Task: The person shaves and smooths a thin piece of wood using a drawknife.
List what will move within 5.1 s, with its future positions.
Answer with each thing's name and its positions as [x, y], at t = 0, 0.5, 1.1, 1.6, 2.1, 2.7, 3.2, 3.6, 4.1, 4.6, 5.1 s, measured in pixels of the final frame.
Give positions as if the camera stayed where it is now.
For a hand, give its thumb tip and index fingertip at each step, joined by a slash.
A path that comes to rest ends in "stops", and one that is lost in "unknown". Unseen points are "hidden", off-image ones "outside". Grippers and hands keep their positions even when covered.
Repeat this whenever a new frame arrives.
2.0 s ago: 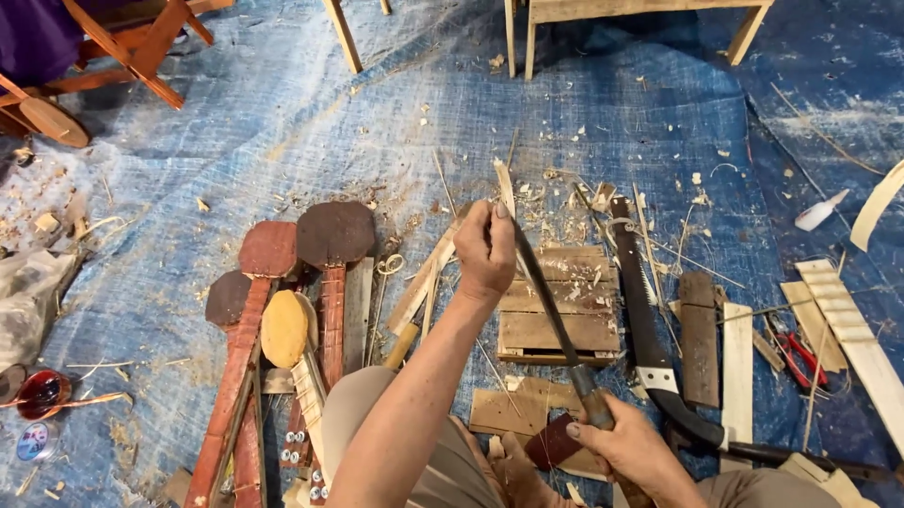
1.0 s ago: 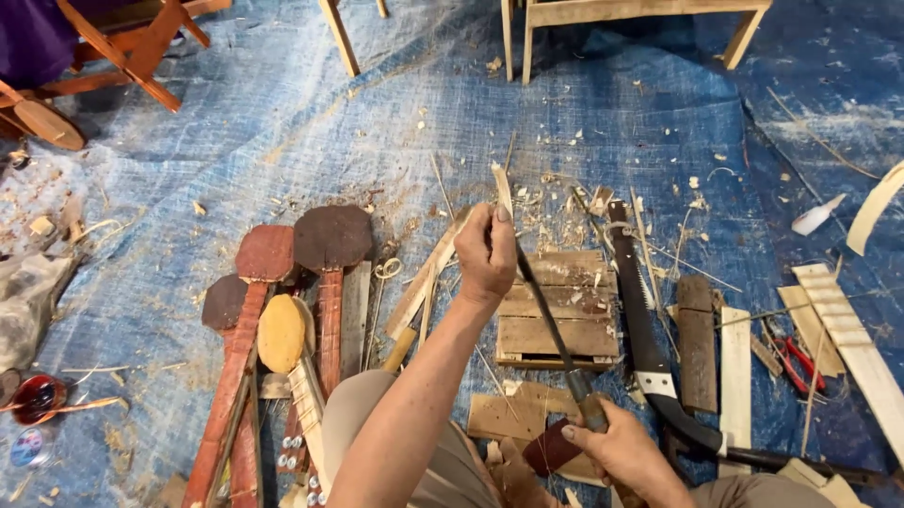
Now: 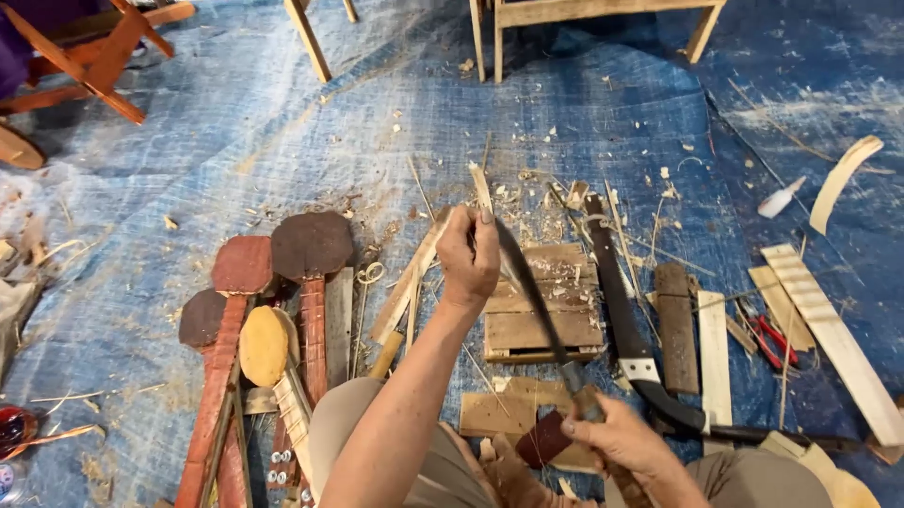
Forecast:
curved-blade knife with wooden handle: [554, 341] [633, 336] [632, 339] [622, 348] [625, 352] [563, 350] [548, 335] [563, 326] [548, 331] stops
thin pale piece of wood: hidden [485, 288] [486, 290] [488, 288] [497, 275] [517, 252] [509, 245] [513, 243] [510, 245] hidden hidden
left hand: [485, 216]/[488, 235] [479, 212]/[478, 233] [476, 214]/[475, 236] [482, 209]/[480, 230] [479, 209]/[478, 230] [497, 189]/[495, 212] [487, 194]/[493, 209] [484, 186]/[488, 209] [489, 190]/[493, 210] [503, 193]/[504, 215] [496, 190]/[498, 211]
right hand: [565, 424]/[574, 422] [630, 405]/[639, 408] [629, 407]/[642, 418] [617, 417]/[632, 425] [638, 448]/[644, 439] [582, 445]/[584, 427] [562, 427]/[571, 424] [582, 437]/[583, 418] [565, 423]/[573, 425] [567, 427]/[574, 426] [567, 421]/[572, 419]

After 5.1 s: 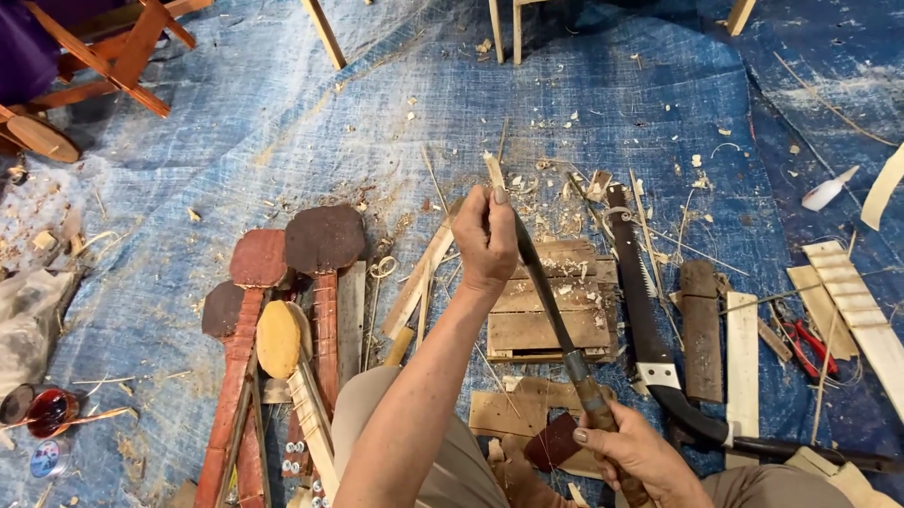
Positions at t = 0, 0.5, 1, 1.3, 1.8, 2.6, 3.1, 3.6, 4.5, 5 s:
curved-blade knife with wooden handle: [562, 333] [563, 334] [569, 325] [566, 335] [584, 325] [578, 325] [560, 332] [563, 335] [565, 329] [557, 337]
thin pale piece of wood: hidden hidden [521, 256] [521, 258] [522, 261] [517, 263] hidden hidden [511, 273] hidden
right hand: [577, 433]/[583, 430] [575, 435]/[584, 431] [588, 443]/[594, 435] [579, 435]/[587, 432] [599, 450]/[601, 441] [595, 447]/[596, 439] [578, 440]/[582, 430] [577, 437]/[584, 433] [580, 429]/[586, 428] [569, 432]/[579, 431]

